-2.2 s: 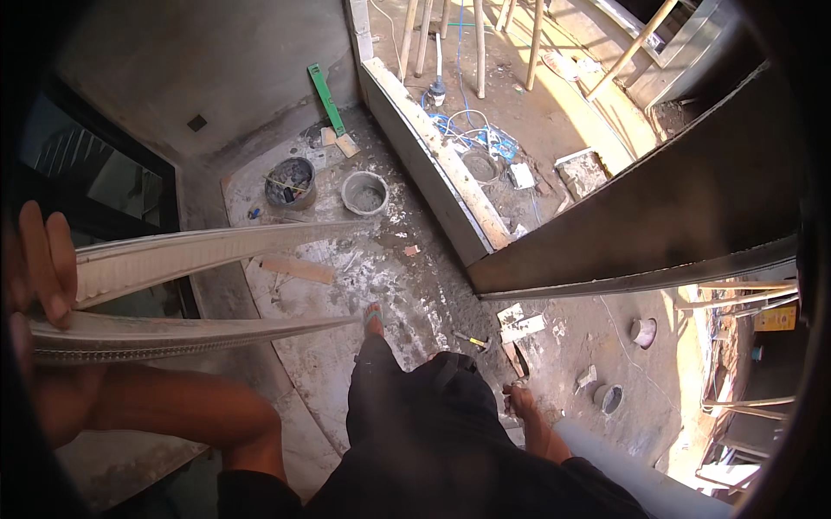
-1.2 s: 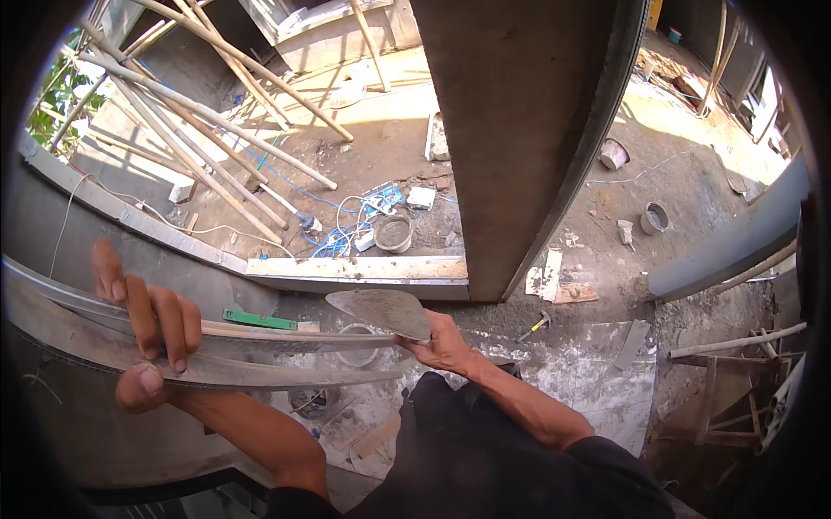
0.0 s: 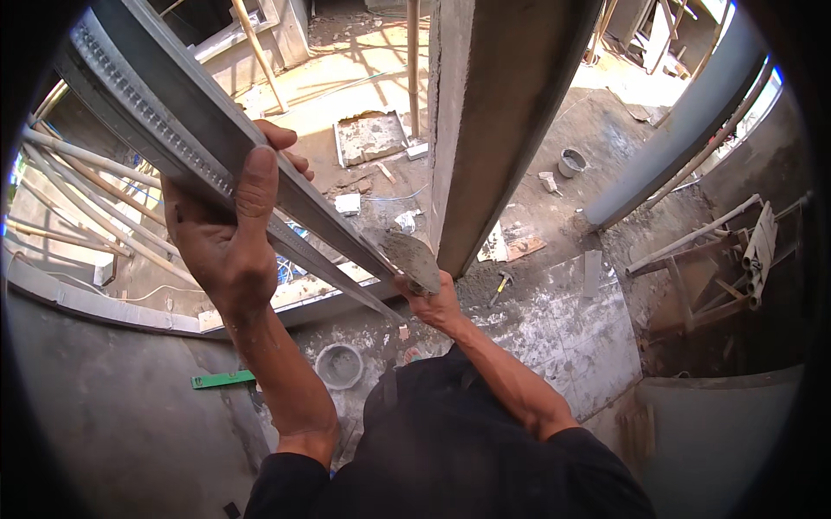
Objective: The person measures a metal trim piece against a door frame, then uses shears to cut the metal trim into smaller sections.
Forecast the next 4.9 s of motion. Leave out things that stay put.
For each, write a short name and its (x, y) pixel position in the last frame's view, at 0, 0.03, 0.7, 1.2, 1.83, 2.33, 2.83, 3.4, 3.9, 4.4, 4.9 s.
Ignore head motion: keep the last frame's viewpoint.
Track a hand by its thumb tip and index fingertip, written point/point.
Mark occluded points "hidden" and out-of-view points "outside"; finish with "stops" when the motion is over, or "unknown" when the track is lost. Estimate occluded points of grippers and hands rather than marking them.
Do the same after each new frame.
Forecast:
pointed steel trowel: (413, 261) (423, 265) (529, 309) (558, 318) (669, 319) (742, 308) (762, 287) (764, 270) (760, 265) hidden hidden
shorter metal trim strip: (292, 197) (302, 215) (218, 251) (393, 160) (588, 105) (633, 70) (633, 151) (702, 207) (740, 223) (774, 241) (772, 272)
longer metal trim strip: (214, 188) (218, 207) (210, 276) (365, 179) (573, 98) (621, 57) (633, 155) (704, 224) (750, 228) (776, 252) (771, 276)
left hand: (260, 151)/(236, 124) (256, 165)/(233, 138) (275, 272)/(251, 251) (344, 273)/(306, 250) (595, 234)/(586, 200) (653, 207)/(635, 184) (649, 202)/(635, 185) (720, 191)/(714, 179) (746, 211)/(744, 200) (767, 234)/(768, 221) unknown
right hand: (397, 283)/(397, 270) (404, 285)/(404, 272) (513, 337)/(523, 339) (548, 325)/(543, 338) (651, 327)/(651, 334) (741, 303)/(738, 307) (754, 292)/(756, 297) (757, 277)/(763, 280) (756, 274)/(760, 279) (778, 248)/(777, 243) (693, 307)/(675, 272)

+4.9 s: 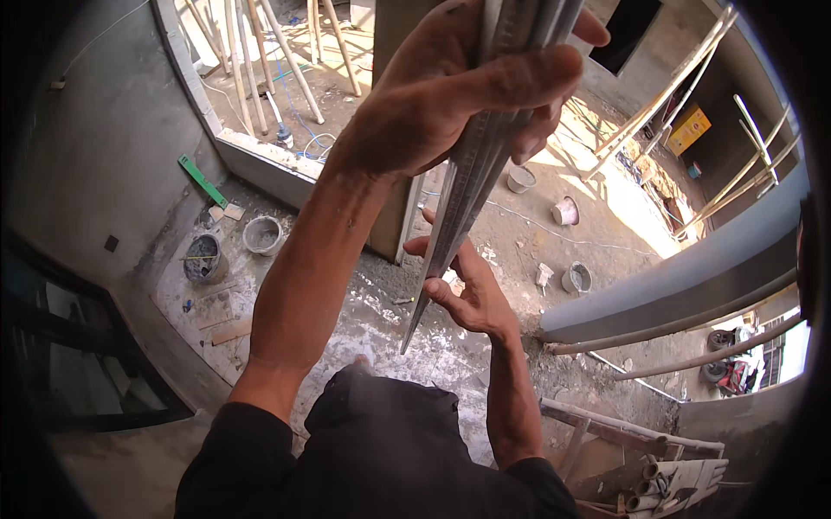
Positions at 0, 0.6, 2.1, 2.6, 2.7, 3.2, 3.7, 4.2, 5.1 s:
shorter metal trim strip: (483, 169) (319, 55) (357, 3) (367, 1) (369, 3) outside (377, 2) outside outside
longer metal trim strip: (464, 162) (305, 52) outside outside outside outside outside outside outside
left hand: (555, 52)/(595, 29) (308, 19)/(323, 2) outside outside outside outside outside outside (409, 11)/(415, 4)
right hand: (421, 285)/(430, 225) (304, 88)/(315, 85) (350, 30)/(364, 20) (357, 33)/(377, 12) (357, 36)/(378, 14) (362, 29)/(370, 21) (367, 41)/(383, 15) (351, 53)/(374, 35) (382, 50)/(402, 39)

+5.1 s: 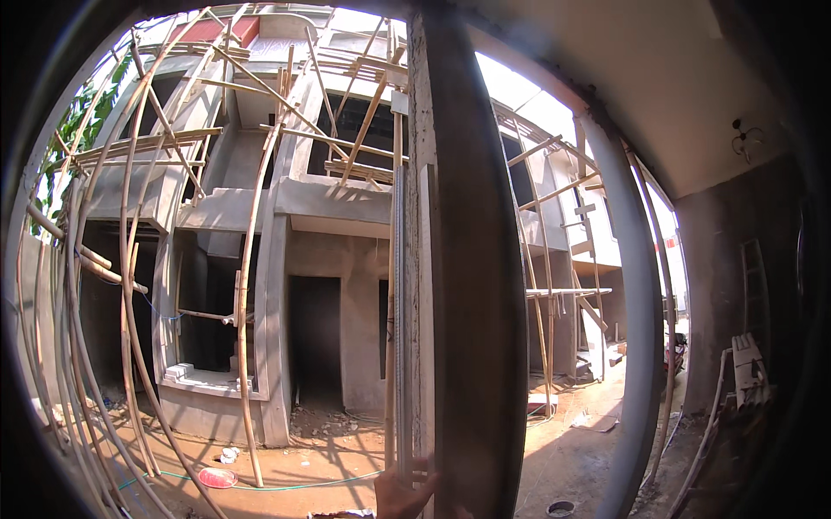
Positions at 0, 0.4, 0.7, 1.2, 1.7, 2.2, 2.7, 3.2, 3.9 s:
shorter metal trim strip: (426, 363) (422, 360) (418, 356) (413, 350) (409, 341) (406, 344) (422, 358) stops
longer metal trim strip: (401, 363) (402, 360) (402, 356) (389, 355) (373, 317) (404, 261) (412, 245) (407, 247) (412, 257)
left hand: (440, 478)/(427, 467) (440, 480)/(426, 466) (443, 480)/(423, 464) (442, 480)/(421, 465) (371, 378)/(380, 396) (414, 288)/(395, 310) (436, 286)/(404, 290) (437, 289)/(405, 291) (435, 306)/(422, 292)
right hand: outside/(461, 507) outside/(460, 508) outside/(451, 504) outside/(452, 506) outside/(452, 503) outside/(448, 506) outside/(449, 507) outside/(450, 516) outside/(433, 512)

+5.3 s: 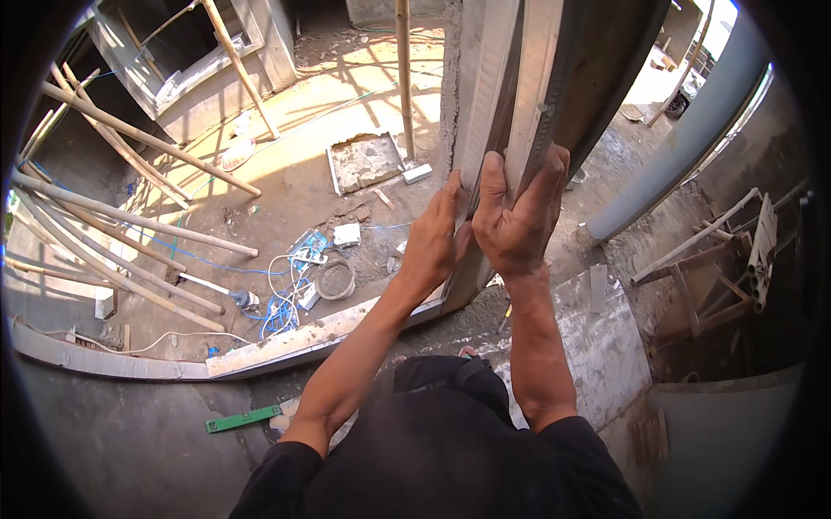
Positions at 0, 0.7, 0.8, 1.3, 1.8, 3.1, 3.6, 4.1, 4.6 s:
shorter metal trim strip: (480, 123) (480, 103) (481, 73) (504, 119) outside outside outside outside hidden
longer metal trim strip: (532, 110) (598, 81) (636, 44) (636, 153) hidden hidden hidden hidden hidden
left hand: (469, 224)/(457, 169) (468, 235)/(457, 194) (472, 228)/(459, 186) (474, 225)/(465, 183) (479, 222)/(469, 190) (472, 205)/(475, 168) (475, 210)/(477, 172) (481, 215)/(485, 176) (491, 219)/(492, 178)
right hand: (489, 157)/(520, 134) (516, 159)/(553, 140) (545, 145)/(578, 118) (578, 139)/(628, 86) (632, 26)/(703, 2) unknown

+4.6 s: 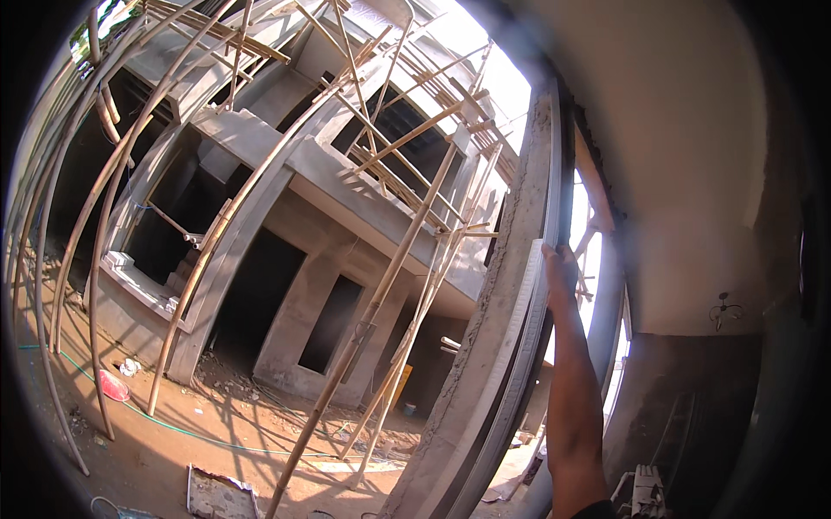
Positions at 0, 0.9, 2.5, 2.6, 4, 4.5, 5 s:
shorter metal trim strip: (500, 376) (500, 406) (418, 499) (412, 509) hidden hidden hidden
longer metal trim strip: (547, 272) (555, 297) (611, 467) (606, 475) outside outside outside
right hand: (545, 245)/(546, 249) (552, 253)/(553, 254) (615, 461)/(624, 434) (613, 465)/(621, 440) outside outside outside

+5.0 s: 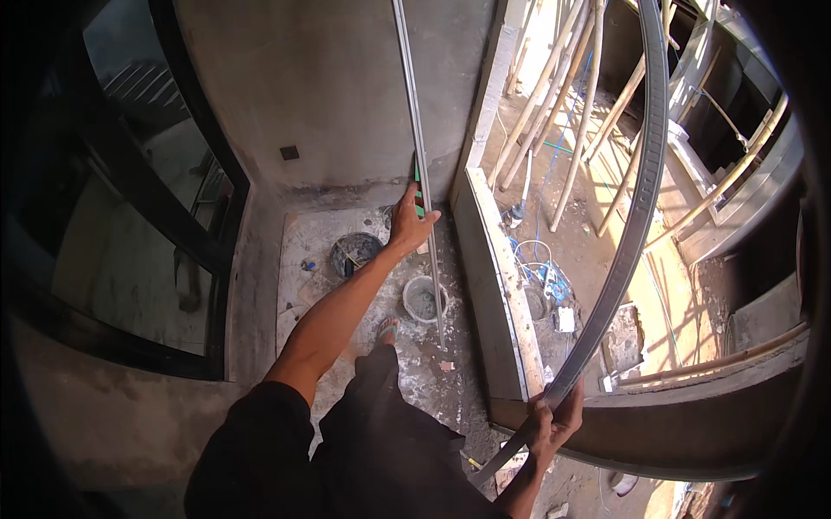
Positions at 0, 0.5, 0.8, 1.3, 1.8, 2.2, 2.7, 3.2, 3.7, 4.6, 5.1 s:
shorter metal trim strip: (423, 175) (396, 115) (398, 106) (397, 86) (392, 82) (395, 95) stops
longer metal trim strip: (630, 253) (598, 195) (568, 142) (562, 78) (567, 77) (538, 92) (426, 83) (432, 152) (440, 181) (402, 270) (370, 306)
left hand: (434, 214)/(421, 191) (402, 152)/(396, 137) (406, 160)/(400, 149) (407, 182)/(393, 169) (409, 187)/(394, 178) (398, 183)/(387, 167) (448, 139)/(459, 118) (456, 187)/(454, 165) (464, 205)/(458, 188) (440, 277)/(435, 271) (452, 304)/(450, 294)
right hand: (543, 402)/(571, 371) (543, 230)/(581, 217) (519, 172)/(556, 161) (502, 138)/(515, 134) (491, 159)/(513, 151) (475, 153)/(489, 145) (468, 158)/(467, 124) (478, 188)/(473, 152) (480, 205)/(474, 173) (430, 235)/(429, 232) (370, 274)/(369, 273)

